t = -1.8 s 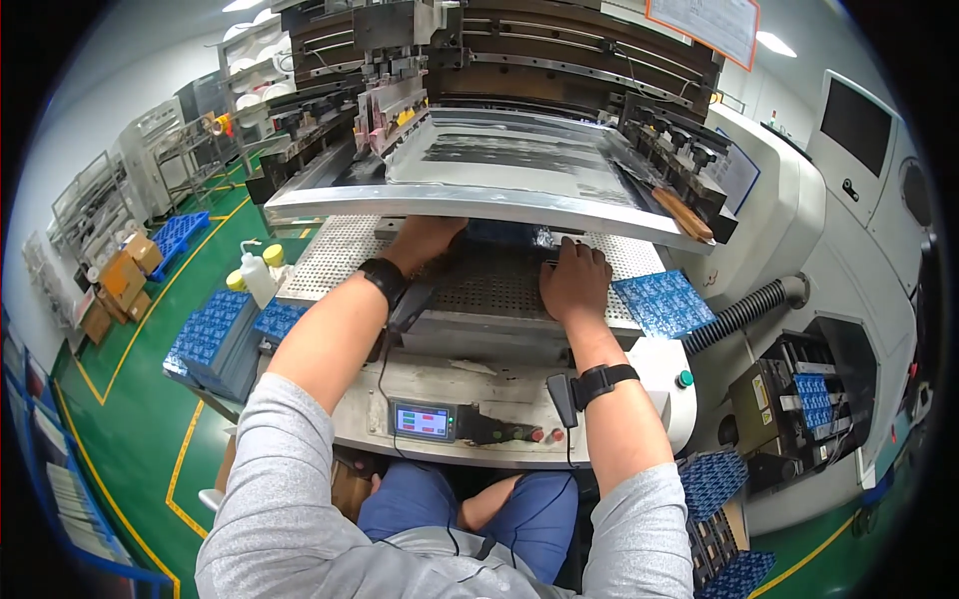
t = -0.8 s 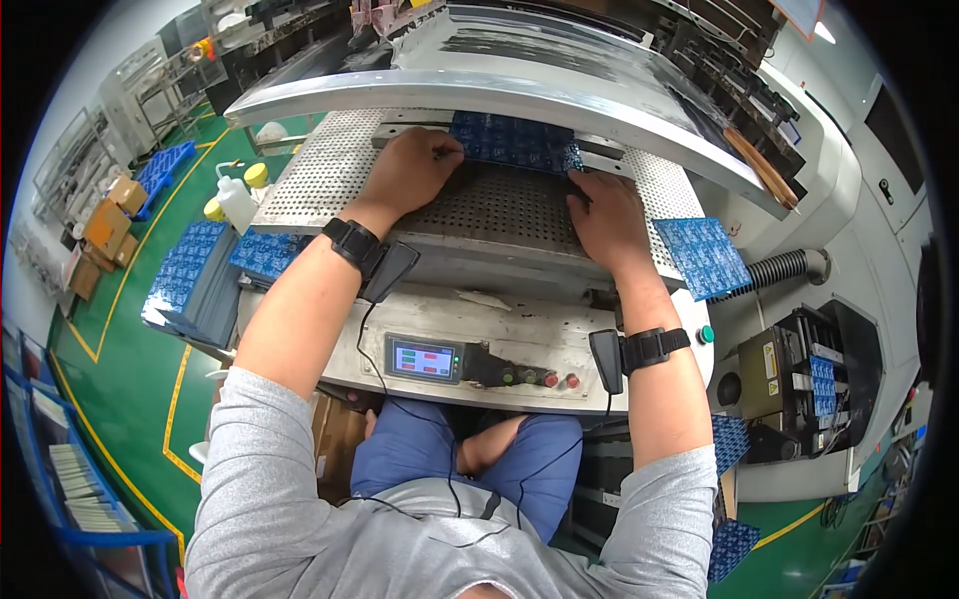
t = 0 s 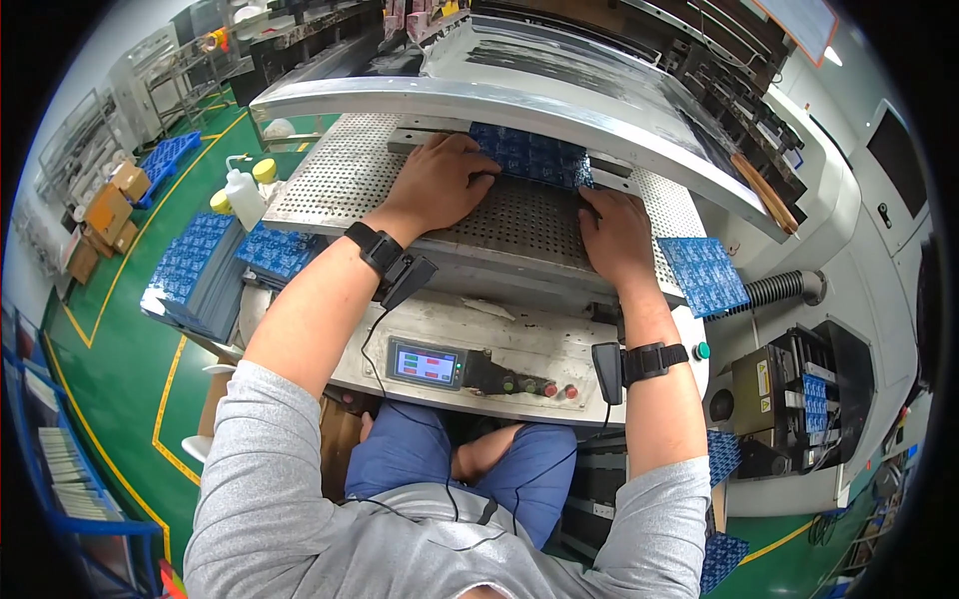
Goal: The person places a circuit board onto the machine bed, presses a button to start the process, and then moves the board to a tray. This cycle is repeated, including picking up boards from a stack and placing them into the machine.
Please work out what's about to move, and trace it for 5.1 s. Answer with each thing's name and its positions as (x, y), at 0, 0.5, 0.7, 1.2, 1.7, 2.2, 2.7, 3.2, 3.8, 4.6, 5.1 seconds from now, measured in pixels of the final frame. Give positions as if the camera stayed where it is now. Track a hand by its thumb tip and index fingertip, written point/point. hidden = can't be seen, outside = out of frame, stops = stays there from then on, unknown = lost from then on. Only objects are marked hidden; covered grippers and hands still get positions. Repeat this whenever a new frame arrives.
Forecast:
blue circuit board: (703, 274) (703, 274) (703, 274) (703, 274) (703, 274) (703, 274) (703, 274) (752, 296) (813, 423) (787, 505) (734, 551)
left hand: (486, 179)/(491, 167) (469, 170)/(469, 158) (356, 138)/(354, 133) (295, 209)/(297, 190) (297, 208)/(298, 191) (271, 202)/(266, 189) (279, 196)/(275, 178) (277, 194)/(276, 175) (256, 187)/(257, 179) (246, 182)/(250, 169) (249, 185)/(251, 173)
right hand: (589, 210)/(589, 190) (605, 209)/(605, 196) (568, 290)/(561, 274) (684, 343)/(696, 327) (693, 335)/(715, 334) (693, 360)/(714, 351) (739, 317)/(720, 312) (734, 320)/(729, 326) (789, 476)/(784, 479) (777, 540)/(770, 548) (732, 566)/(729, 571)

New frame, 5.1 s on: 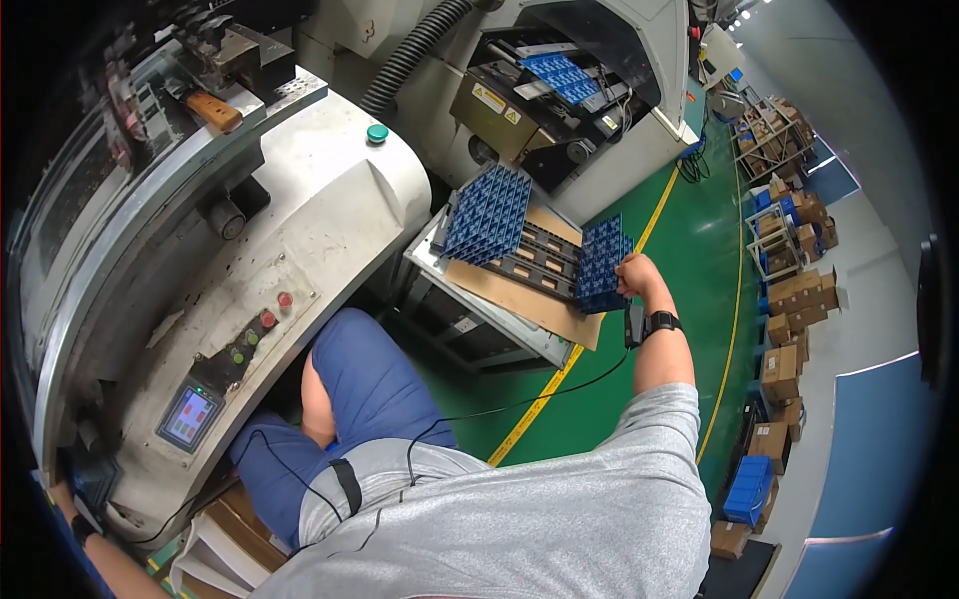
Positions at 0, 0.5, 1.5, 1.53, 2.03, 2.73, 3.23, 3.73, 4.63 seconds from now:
blue circuit board: (84, 224) (84, 224) (84, 224) (84, 224) (84, 224) (84, 224) (101, 205) (212, 125) (261, 110)
blue circuit board: (601, 258) (597, 266) (665, 255) (665, 255) (665, 255) hidden hidden hidden hidden
blue circuit board: hidden hidden hidden hidden hidden (66, 451) (66, 454) (71, 463) (61, 478)
right hand: (616, 267)/(618, 274) (612, 273)/(615, 281) (562, 265)/(563, 251) (549, 270)/(548, 254) (376, 309)/(360, 280) (152, 175)/(159, 162) (153, 151)/(168, 146) (310, 68)/(312, 80) (346, 61)/(344, 49)

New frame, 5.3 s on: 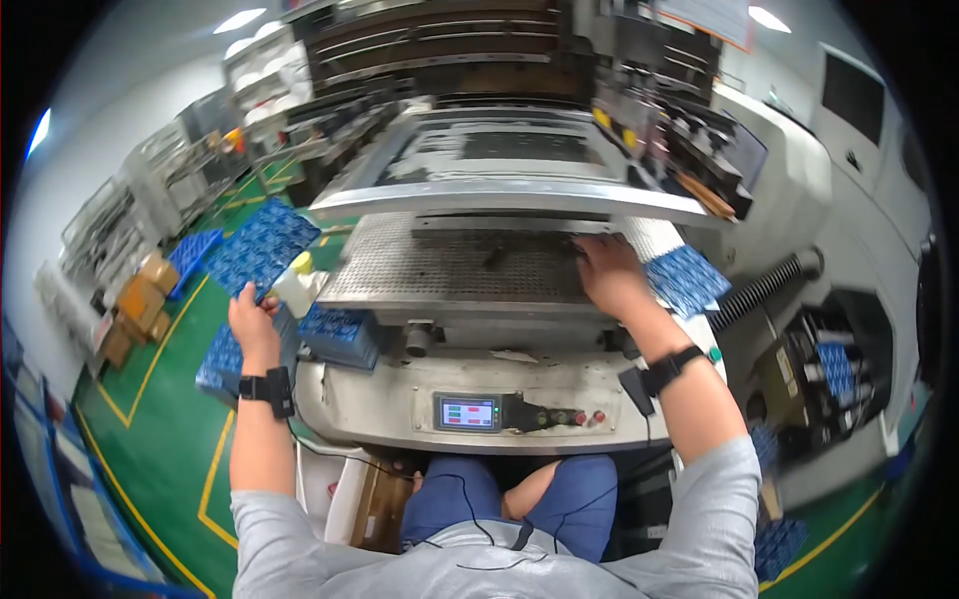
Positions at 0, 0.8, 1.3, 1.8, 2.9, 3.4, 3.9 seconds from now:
blue circuit board: (261, 249) (531, 229) stops
left hand: (253, 282)/(252, 286) (493, 220)/(484, 216) (483, 260)/(479, 240) (490, 266)/(487, 238) (488, 264)/(482, 241) (504, 278)/(501, 222) (509, 276)/(502, 224)

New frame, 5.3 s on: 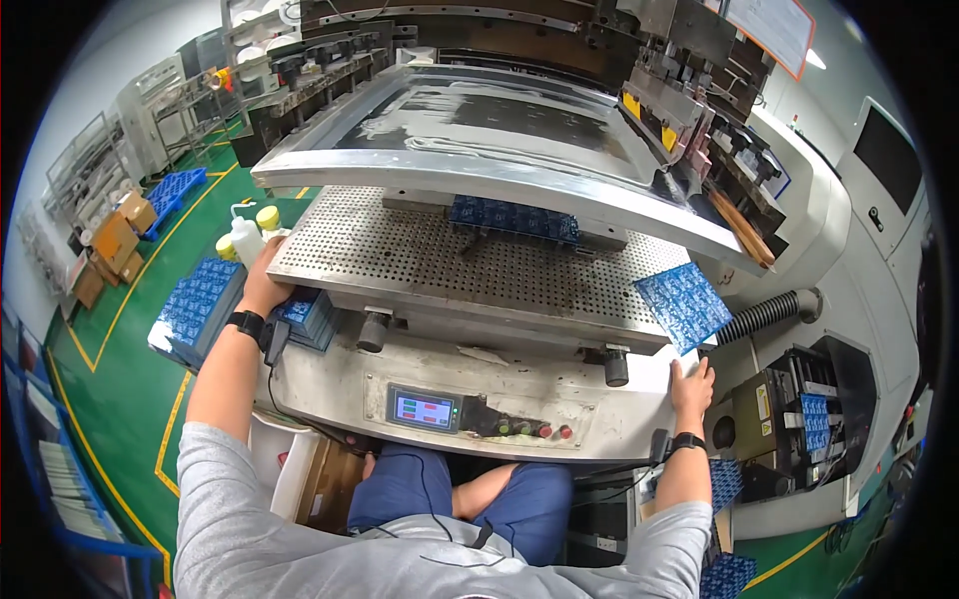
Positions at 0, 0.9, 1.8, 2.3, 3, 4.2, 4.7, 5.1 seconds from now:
blue circuit board: (682, 305) (682, 305) (769, 298) (786, 470) (746, 566) (743, 566) (757, 559) (757, 559)
left hand: (293, 265)/(297, 239) (269, 226)/(270, 205) (270, 222)/(271, 198) (253, 241)/(257, 233) (248, 237)/(252, 227) (244, 234)/(248, 225) (247, 233)/(250, 223) (250, 241)/(254, 229)
right hand: (678, 364)/(709, 356) (714, 368)/(743, 361) (771, 328)/(763, 340) (787, 512)/(778, 521) (739, 583)/(737, 589) (731, 586)/(728, 595) (741, 562)/(742, 569) (722, 521)/(714, 533)

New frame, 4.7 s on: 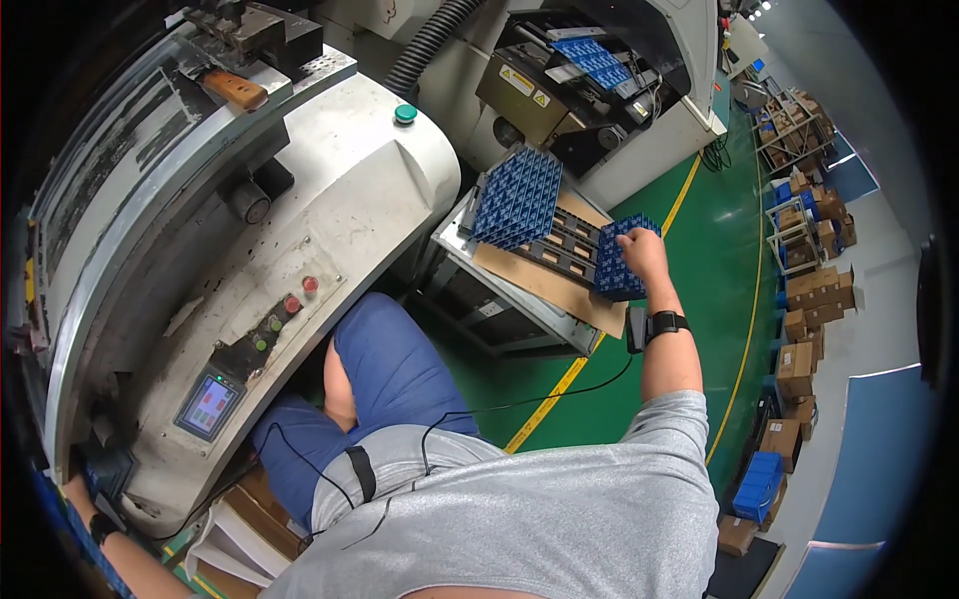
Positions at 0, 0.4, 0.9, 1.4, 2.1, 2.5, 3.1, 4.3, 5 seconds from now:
blue circuit board: hidden (539, 198) (539, 195) (564, 198) (614, 149) (594, 102) (558, 78) (580, 66) (594, 62)
right hand: (623, 236)/(630, 241) (562, 215)/(565, 230) (555, 211)/(556, 226) (580, 208)/(586, 215) (642, 193)/(633, 197) (625, 166)/(613, 167) (590, 127)/(581, 129) (603, 97)/(596, 100) (613, 96)/(608, 95)

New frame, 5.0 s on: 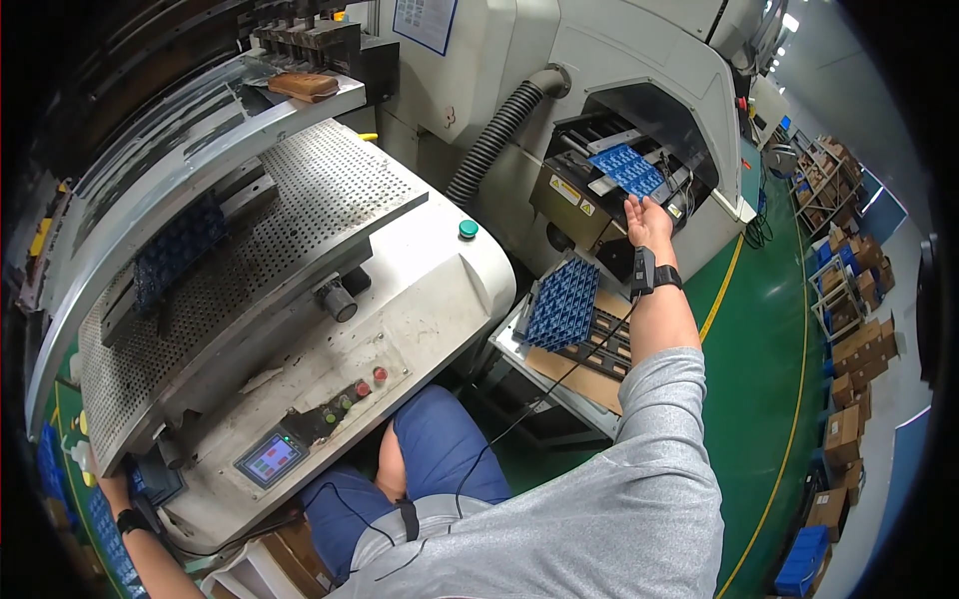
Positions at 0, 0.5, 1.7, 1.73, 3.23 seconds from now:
blue circuit board: (178, 250) (178, 250) (178, 250) (178, 250) (199, 249)
left hand: (108, 449)/(101, 438) (121, 451)/(109, 436) (130, 447)/(115, 433) stops
right hand: (646, 198)/(641, 198) (631, 213)/(625, 211) (262, 211)/(277, 202) (262, 211)/(277, 203) (269, 204)/(282, 199)

